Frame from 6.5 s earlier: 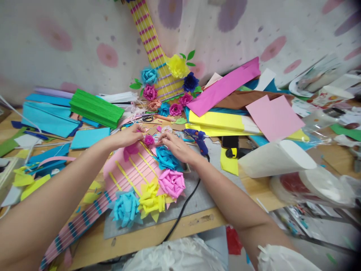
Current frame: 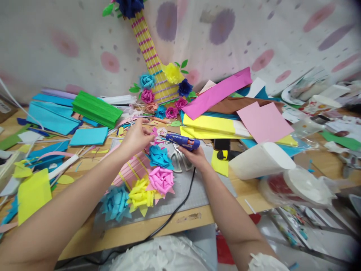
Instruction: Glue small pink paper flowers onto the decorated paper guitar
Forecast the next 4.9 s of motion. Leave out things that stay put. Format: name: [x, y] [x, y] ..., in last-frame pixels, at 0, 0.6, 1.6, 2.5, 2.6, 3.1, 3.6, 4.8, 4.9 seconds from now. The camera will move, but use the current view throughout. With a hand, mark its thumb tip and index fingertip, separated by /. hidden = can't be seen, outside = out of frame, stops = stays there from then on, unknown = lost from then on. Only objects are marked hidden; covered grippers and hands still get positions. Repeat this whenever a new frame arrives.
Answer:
blue hot glue gun: [183, 142] [182, 142] [183, 141] [193, 138] [195, 137] [192, 138] stops
small magenta paper petal: [155, 133] [156, 134] [157, 135] [134, 134] [133, 136] [136, 139] hidden [141, 139] [142, 139]
left hand: [155, 137]/[151, 124] [158, 137]/[152, 124] [161, 139]/[156, 126] [136, 137]/[129, 123] [136, 139]/[130, 125] [140, 140]/[134, 131] [144, 137]/[139, 131] [147, 143]/[143, 143] [146, 142]/[143, 143]
right hand: [176, 148]/[177, 144] [176, 147]/[175, 143] [176, 147]/[176, 143] [188, 140]/[193, 140] [189, 139]/[195, 139] [191, 134]/[202, 129] [138, 141]/[138, 137] [146, 143]/[146, 144] [146, 143]/[146, 144]

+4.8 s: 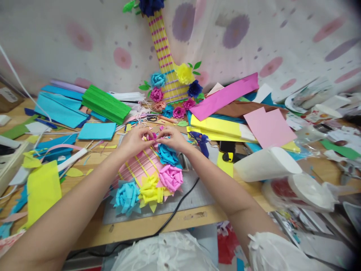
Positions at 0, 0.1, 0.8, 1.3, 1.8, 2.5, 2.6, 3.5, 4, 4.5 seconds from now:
left hand: [158, 140]/[153, 140] [156, 140]/[153, 140] [153, 142]/[151, 142] [152, 142]/[151, 143] [142, 133]/[143, 132] [139, 135]/[141, 133] [140, 135]/[141, 134] [139, 136]/[141, 134] [132, 134]/[134, 132] [127, 141]/[125, 138]
right hand: [156, 141]/[156, 141] [155, 141]/[156, 142] [168, 136]/[164, 141] [160, 135]/[157, 141] [160, 135]/[157, 143] [158, 138]/[154, 142] [159, 139]/[155, 143] [163, 136]/[159, 142] [171, 137]/[167, 140] [180, 146]/[179, 144]

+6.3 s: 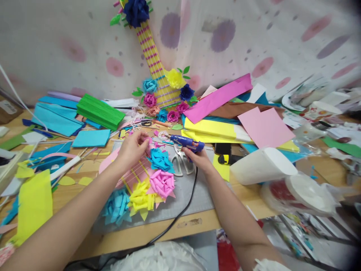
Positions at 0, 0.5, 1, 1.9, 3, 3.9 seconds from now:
blue hot glue gun: [187, 143] [178, 146] [179, 144] [179, 145] [180, 142] [190, 140]
small magenta paper petal: [150, 141] [156, 139] [156, 138] [154, 139] [153, 139] [132, 136]
left hand: [150, 140]/[149, 138] [155, 140]/[153, 138] [155, 141]/[154, 138] [153, 139]/[152, 138] [153, 142]/[152, 140] [132, 137]/[130, 137]
right hand: [182, 148]/[183, 150] [175, 152]/[174, 152] [175, 151]/[175, 150] [174, 152]/[173, 150] [175, 148]/[175, 148] [192, 137]/[199, 131]

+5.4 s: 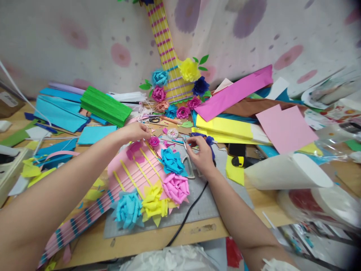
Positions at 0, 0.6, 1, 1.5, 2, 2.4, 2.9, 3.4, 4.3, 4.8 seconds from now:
left hand: [151, 139]/[149, 139] [151, 139]/[147, 139] [146, 137]/[145, 136] [146, 134]/[143, 131] [150, 137]/[148, 133] [150, 140]/[150, 135] [149, 138]/[147, 131] [150, 141]/[150, 137] [152, 132]/[150, 136] [147, 136]/[148, 133]
right hand: [187, 144]/[186, 143] [184, 147]/[183, 146] [184, 147]/[183, 147] [148, 143]/[151, 134] [155, 142]/[153, 138] [155, 141]/[153, 137] [155, 141]/[153, 137] [155, 140]/[152, 137] [154, 144]/[150, 132] [154, 134]/[147, 134]

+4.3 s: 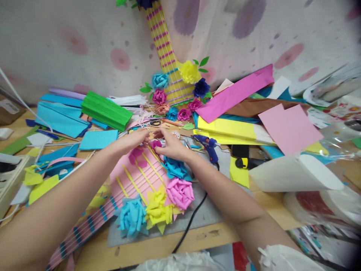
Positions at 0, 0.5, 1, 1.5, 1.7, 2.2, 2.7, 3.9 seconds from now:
left hand: [154, 136]/[152, 140] [149, 140]/[150, 137] [146, 143]/[146, 137] [147, 145]/[145, 139] [147, 145]/[146, 140] [147, 145]/[146, 140] [147, 147]/[146, 142] [137, 149]/[134, 145]
right hand: [156, 148]/[152, 136] [156, 138]/[149, 138] [156, 137]/[149, 138] [154, 137]/[148, 138] [154, 137]/[148, 138] [156, 137]/[150, 138] [158, 138]/[152, 141] [173, 143]/[168, 141]

